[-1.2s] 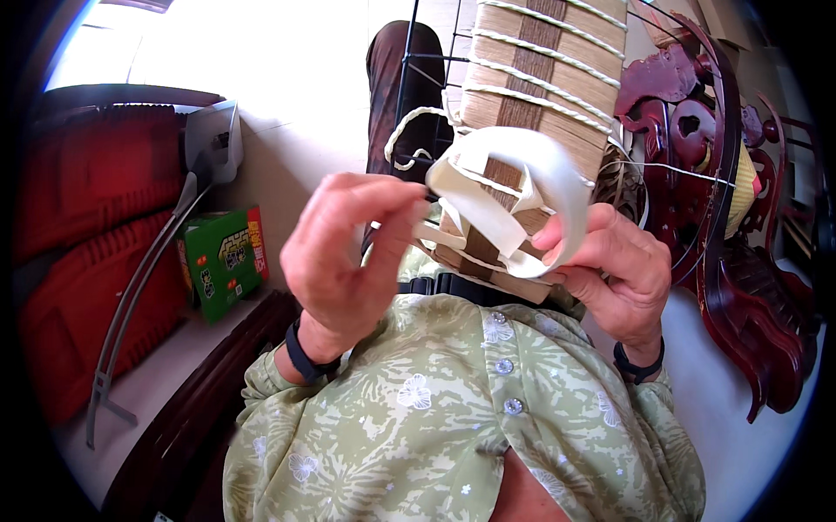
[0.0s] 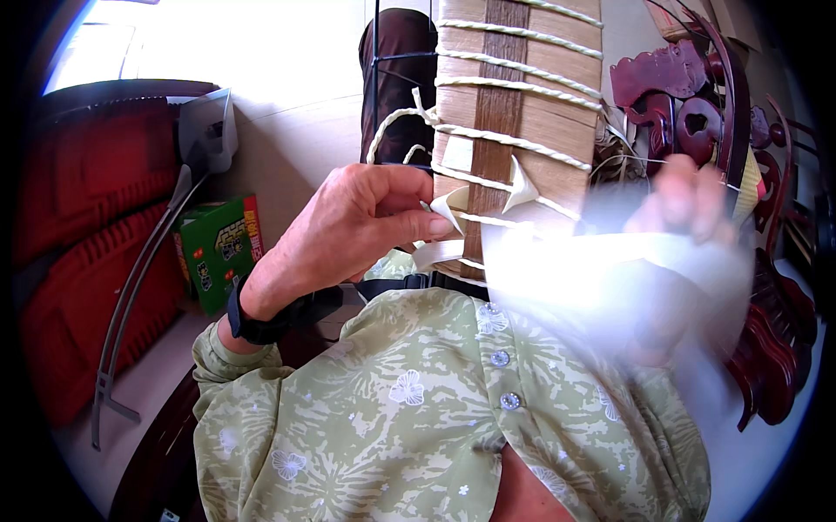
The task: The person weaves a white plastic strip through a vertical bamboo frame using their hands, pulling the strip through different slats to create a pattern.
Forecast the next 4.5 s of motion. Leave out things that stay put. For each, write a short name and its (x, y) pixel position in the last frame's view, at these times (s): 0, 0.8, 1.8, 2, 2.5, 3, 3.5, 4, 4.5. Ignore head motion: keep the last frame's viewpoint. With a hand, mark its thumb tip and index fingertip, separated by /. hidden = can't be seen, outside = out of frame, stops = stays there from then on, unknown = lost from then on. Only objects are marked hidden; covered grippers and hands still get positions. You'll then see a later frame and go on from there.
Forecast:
white flat weaving strip: (640, 254) (621, 269) (647, 233) (650, 219) (592, 225) (587, 149) (668, 144) (666, 148) (653, 152)
wire basket frame with woven slats and cords: (509, 124) (503, 144) (503, 150) (508, 147) (536, 155) (561, 111) (583, 103) (564, 107) (561, 108)
left hand: (439, 227)/(443, 217) (441, 233)/(440, 227) (427, 226)/(423, 207) (463, 327)/(453, 301) (534, 286)/(533, 311) (535, 185)/(521, 181) (586, 36)/(601, 74) (545, 171)/(546, 196) (560, 236)/(569, 219)
right hand: (726, 245)/(683, 217) (669, 241)/(637, 215) (672, 218)/(653, 209) (683, 200)/(661, 194) (628, 216)/(618, 205) (600, 159)/(603, 143) (654, 134)/(626, 135) (704, 147)/(680, 141) (682, 159)/(668, 158)

